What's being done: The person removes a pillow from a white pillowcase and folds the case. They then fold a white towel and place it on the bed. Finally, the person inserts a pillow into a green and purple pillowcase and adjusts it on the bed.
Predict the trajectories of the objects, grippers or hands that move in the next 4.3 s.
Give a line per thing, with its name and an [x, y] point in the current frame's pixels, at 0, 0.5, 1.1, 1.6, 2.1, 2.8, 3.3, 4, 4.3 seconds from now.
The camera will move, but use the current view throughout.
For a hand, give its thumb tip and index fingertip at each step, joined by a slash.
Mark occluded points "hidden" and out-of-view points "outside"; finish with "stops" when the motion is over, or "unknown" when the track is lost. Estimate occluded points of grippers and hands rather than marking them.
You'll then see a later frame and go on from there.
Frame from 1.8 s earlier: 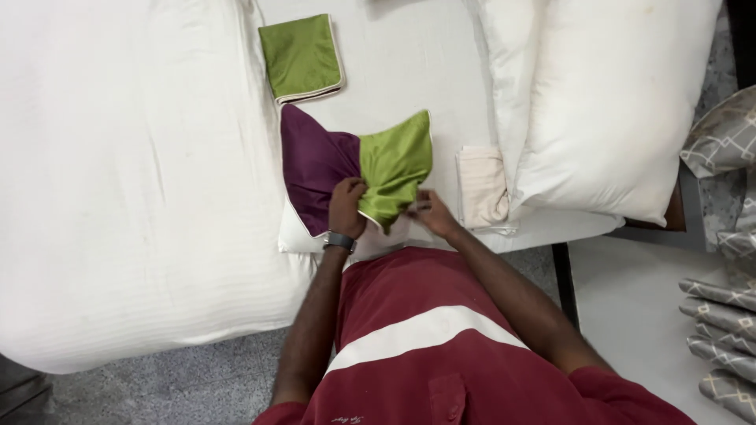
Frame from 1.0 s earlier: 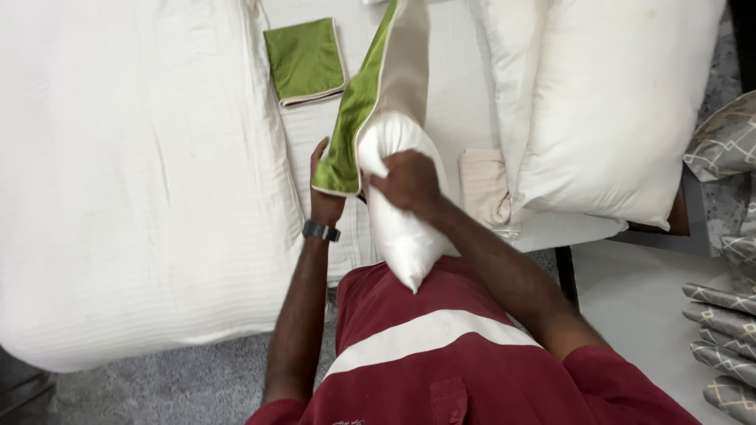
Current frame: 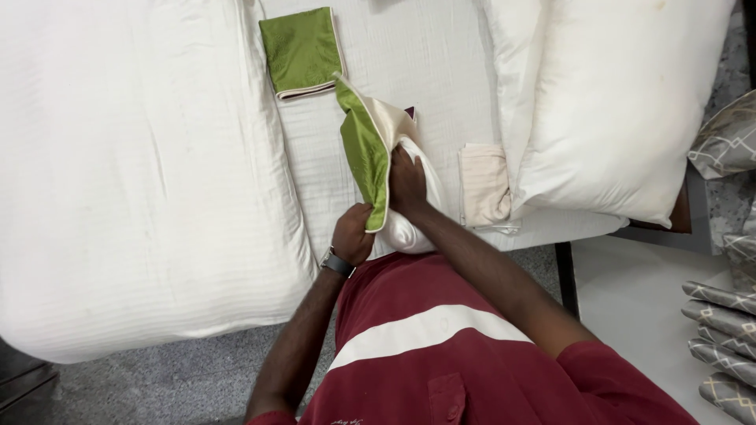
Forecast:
green and purple pillowcase with cream back: [371, 142] [337, 150] [329, 164] [335, 176] [348, 161] [345, 133] [356, 120] [382, 123] [349, 128]
small white pillow: [413, 198] [381, 216] [377, 220] [378, 226] [379, 220] [342, 220] [375, 205] [384, 206] [385, 205]
left hand: [372, 221]/[376, 209] [355, 218]/[311, 208] [331, 228]/[325, 224] [339, 267]/[336, 268] [333, 250]/[330, 250] [349, 188]/[312, 153] [384, 199]/[358, 165] [369, 182]/[370, 165] [347, 182]/[339, 170]
right hand: [375, 181]/[381, 153] [359, 187]/[352, 173] [350, 171]/[349, 169] [382, 194]/[382, 180] [410, 176]/[416, 179] [345, 212]/[341, 196] [387, 155]/[384, 146] [415, 192]/[416, 162] [409, 178]/[403, 170]

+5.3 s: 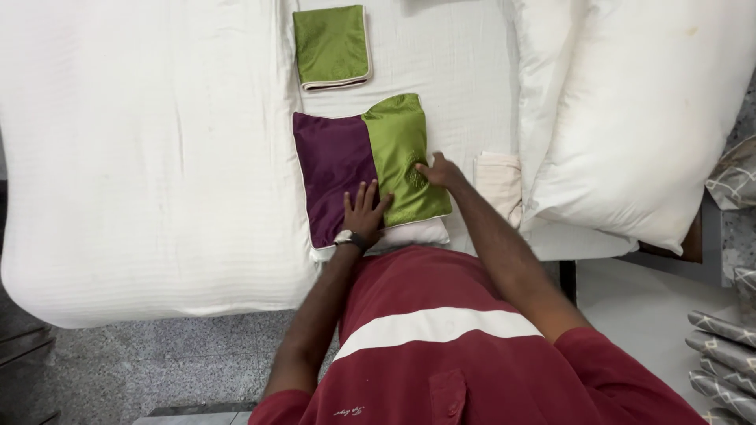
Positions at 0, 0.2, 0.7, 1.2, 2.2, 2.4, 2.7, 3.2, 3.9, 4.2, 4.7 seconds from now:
green and purple pillowcase with cream back: [366, 168] [364, 176] [374, 200] [368, 181] [334, 124] [348, 121] [356, 122] [355, 124] [330, 149] [332, 154] [334, 156]
small white pillow: [404, 233] [398, 240] [387, 257] [395, 242] [377, 178] [397, 178] [408, 170] [412, 161] [376, 195] [377, 199] [376, 203]
left hand: [384, 227]/[387, 193] [375, 225]/[377, 217] [379, 260]/[376, 257] [385, 246]/[373, 224] [331, 192]/[310, 184] [350, 178]/[343, 171] [360, 178]/[360, 172] [355, 187]/[355, 180] [378, 219]/[358, 201] [379, 222]/[341, 196] [379, 224]/[343, 200]
right hand: [417, 167]/[436, 158] [424, 195]/[436, 207] [432, 244]/[435, 241] [422, 216]/[418, 218] [377, 211]/[375, 184] [363, 232]/[356, 184] [375, 200]/[369, 167] [364, 179]/[371, 152] [389, 178]/[369, 167] [391, 177]/[366, 164] [385, 185]/[375, 174]

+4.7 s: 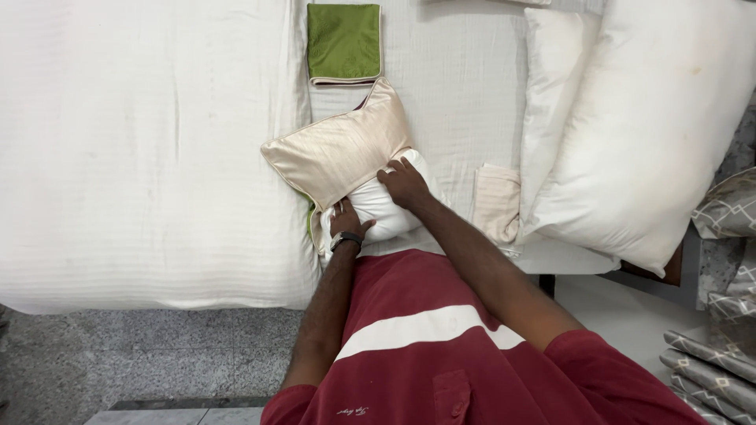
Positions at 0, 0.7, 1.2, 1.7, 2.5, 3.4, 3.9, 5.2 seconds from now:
green and purple pillowcase with cream back: [338, 149] [339, 147] [370, 136] [442, 154] [445, 142] [414, 173] [405, 184] [438, 121]
small white pillow: [376, 201] [380, 195] [403, 196] [432, 240] [440, 225] hidden hidden [441, 176]
left hand: [376, 222]/[342, 194] [374, 224]/[340, 189] [395, 206]/[365, 172] [433, 176]/[425, 170] [426, 175]/[421, 155] [348, 195]/[344, 202] [357, 234]/[349, 215] [405, 209]/[404, 162]
right hand: [388, 184]/[379, 172] [402, 192]/[434, 171] [407, 202]/[423, 189] [414, 219]/[420, 207] [443, 189]/[445, 191] [462, 209]/[467, 183] [443, 217]/[440, 218] [409, 191]/[413, 197]

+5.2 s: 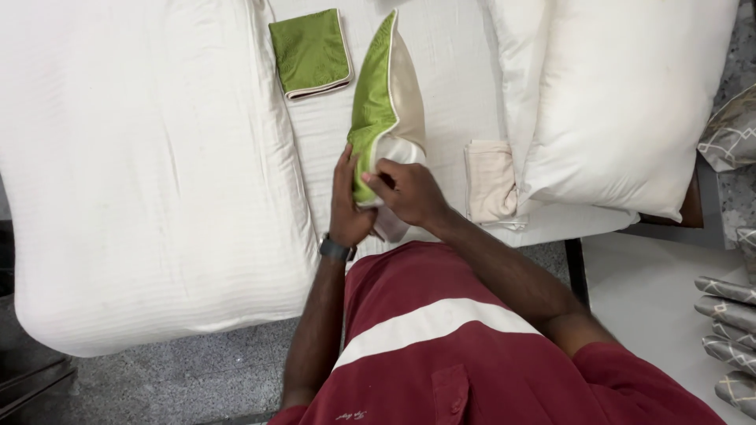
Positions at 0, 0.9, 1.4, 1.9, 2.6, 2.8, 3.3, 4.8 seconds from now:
green and purple pillowcase with cream back: [384, 106] [370, 112] [352, 109] [328, 133] [340, 124] [349, 136] [337, 145] [353, 167]
small white pillow: [399, 159] [394, 171] [382, 179] [333, 191] [346, 176] [351, 181] [359, 183] [362, 215]
left hand: [374, 200]/[359, 154] [349, 173]/[351, 177] [334, 169]/[333, 171] [314, 217]/[301, 210] [348, 189]/[335, 189] [345, 189]/[344, 191] [388, 219]/[386, 178] [410, 213]/[414, 197]
right hand: [367, 181]/[378, 186] [359, 196]/[358, 159] [342, 167]/[345, 148] [381, 200]/[386, 167] [413, 158]/[409, 153] [413, 148]/[411, 144] [416, 169]/[414, 154] [416, 190]/[410, 191]

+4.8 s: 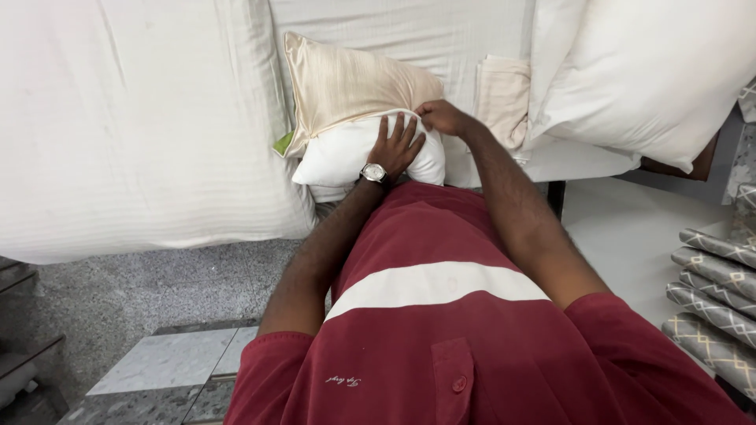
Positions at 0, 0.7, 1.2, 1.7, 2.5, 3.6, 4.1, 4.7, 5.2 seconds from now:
green and purple pillowcase with cream back: [352, 87] [337, 81] [346, 87] [360, 88] outside [487, 45] [522, 50] [507, 59] [469, 65]
small white pillow: [360, 148] [350, 146] [354, 149] [364, 151] [418, 70] [423, 121] [491, 150] [479, 157] [468, 143]
left hand: [415, 150]/[422, 133] [411, 147]/[418, 129] [401, 146]/[404, 122] [389, 151]/[385, 119] [388, 79]/[384, 72] [389, 49]/[391, 22] [492, 100]/[492, 82] [465, 68]/[458, 61] [407, 65]/[406, 67]
right hand: [423, 123]/[415, 123] [387, 95]/[384, 79] [413, 90]/[416, 74] [436, 114]/[454, 97] [465, 132]/[468, 122] [466, 81]/[466, 71] [521, 83]/[512, 82] [494, 112]/[500, 93] [528, 137]/[537, 117]

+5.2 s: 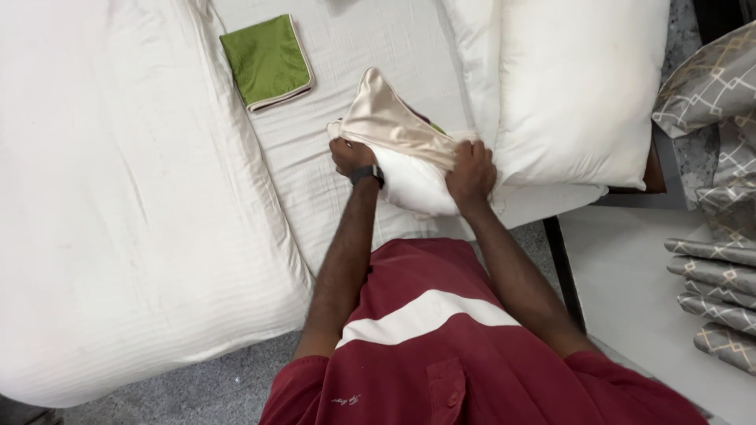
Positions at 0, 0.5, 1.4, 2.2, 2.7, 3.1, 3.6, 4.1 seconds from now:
green and purple pillowcase with cream back: [396, 125] [416, 114] [354, 155] [384, 154] [402, 170] [404, 173] [405, 186] [406, 184]
small white pillow: [413, 183] [441, 175] [409, 133] [417, 128] [444, 157] [445, 157] [436, 195] hidden
left hand: [352, 136]/[352, 137] [423, 138]/[385, 113] [431, 180]/[445, 163] [430, 209]/[443, 188] [433, 217]/[431, 213] [436, 200]/[440, 180] [448, 235]/[443, 233] [394, 204]/[389, 204]
right hand: [457, 166]/[458, 149] [468, 179]/[470, 172] [439, 159]/[432, 157] [448, 174]/[453, 163] [457, 158]/[474, 141] [460, 178]/[464, 165] [460, 133]/[460, 129] [439, 166]/[463, 174]

